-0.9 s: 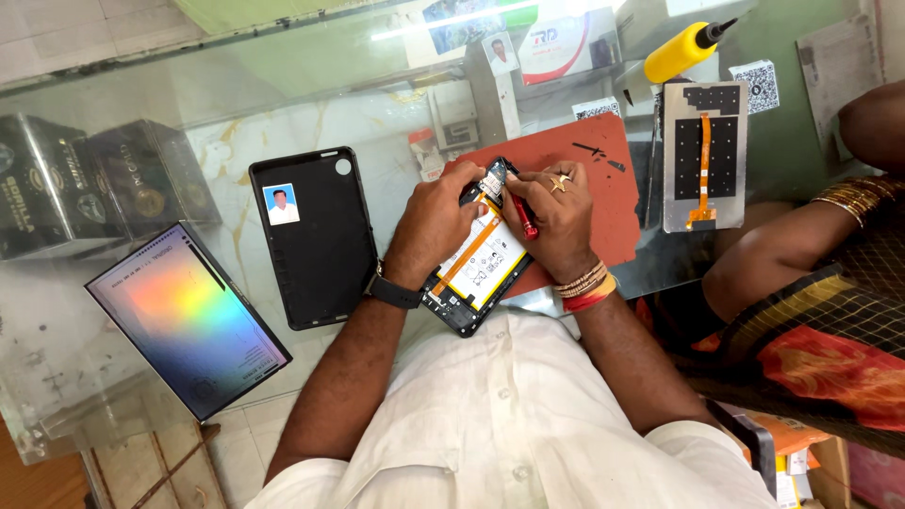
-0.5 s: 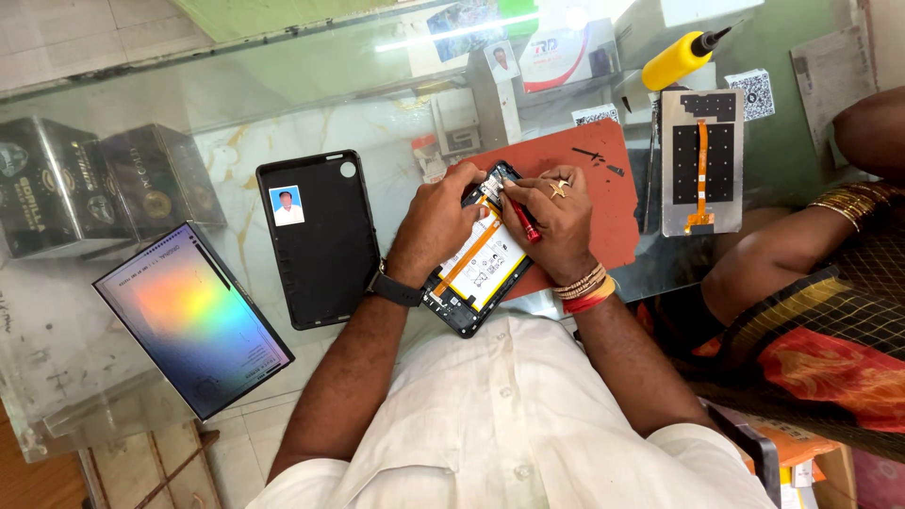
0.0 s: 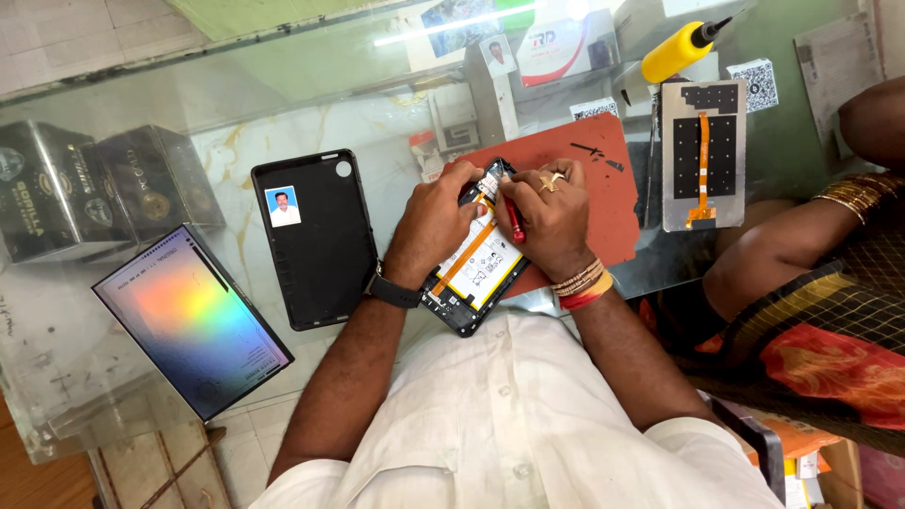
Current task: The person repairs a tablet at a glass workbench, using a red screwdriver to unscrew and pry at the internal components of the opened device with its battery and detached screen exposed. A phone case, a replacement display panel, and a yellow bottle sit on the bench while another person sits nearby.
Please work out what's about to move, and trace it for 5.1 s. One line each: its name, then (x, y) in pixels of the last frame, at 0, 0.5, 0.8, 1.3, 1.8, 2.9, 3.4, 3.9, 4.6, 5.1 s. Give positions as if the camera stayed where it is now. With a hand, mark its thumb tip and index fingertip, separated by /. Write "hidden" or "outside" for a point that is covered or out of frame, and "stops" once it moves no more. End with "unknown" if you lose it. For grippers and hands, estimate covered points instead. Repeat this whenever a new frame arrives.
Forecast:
red screwdriver: (513, 219) (508, 223) (509, 222) (507, 224) (505, 224) (570, 152) (514, 159) (504, 169) (615, 157) (635, 151)
right hand: (500, 191)/(504, 186) (500, 198)/(508, 197) (495, 195)/(499, 186) (495, 196)/(502, 189) (488, 200)/(504, 195) (548, 156)/(551, 155) (511, 166)/(516, 154) (511, 174)/(521, 158) (605, 165)/(618, 158) (616, 161)/(628, 149)

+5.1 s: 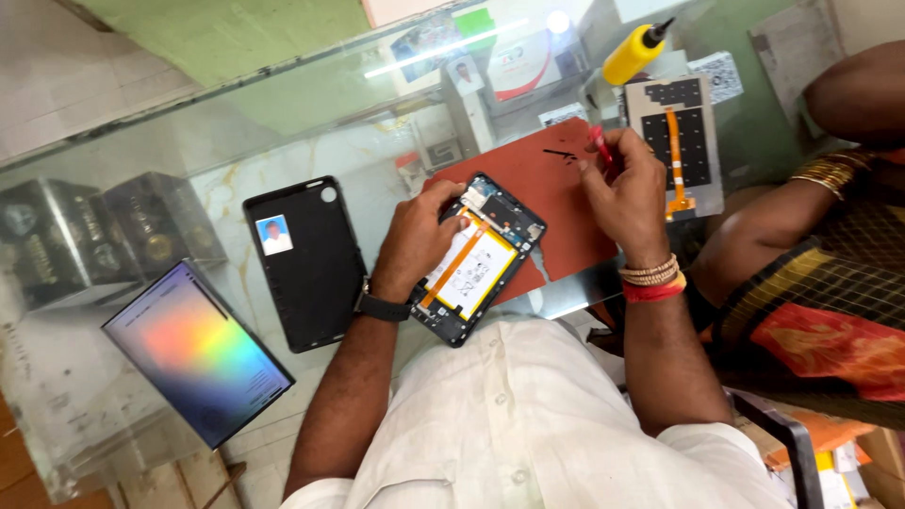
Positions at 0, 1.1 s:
red screwdriver: (602, 148) (510, 218)
right hand: (585, 160)/(596, 147) (490, 206)/(494, 197)

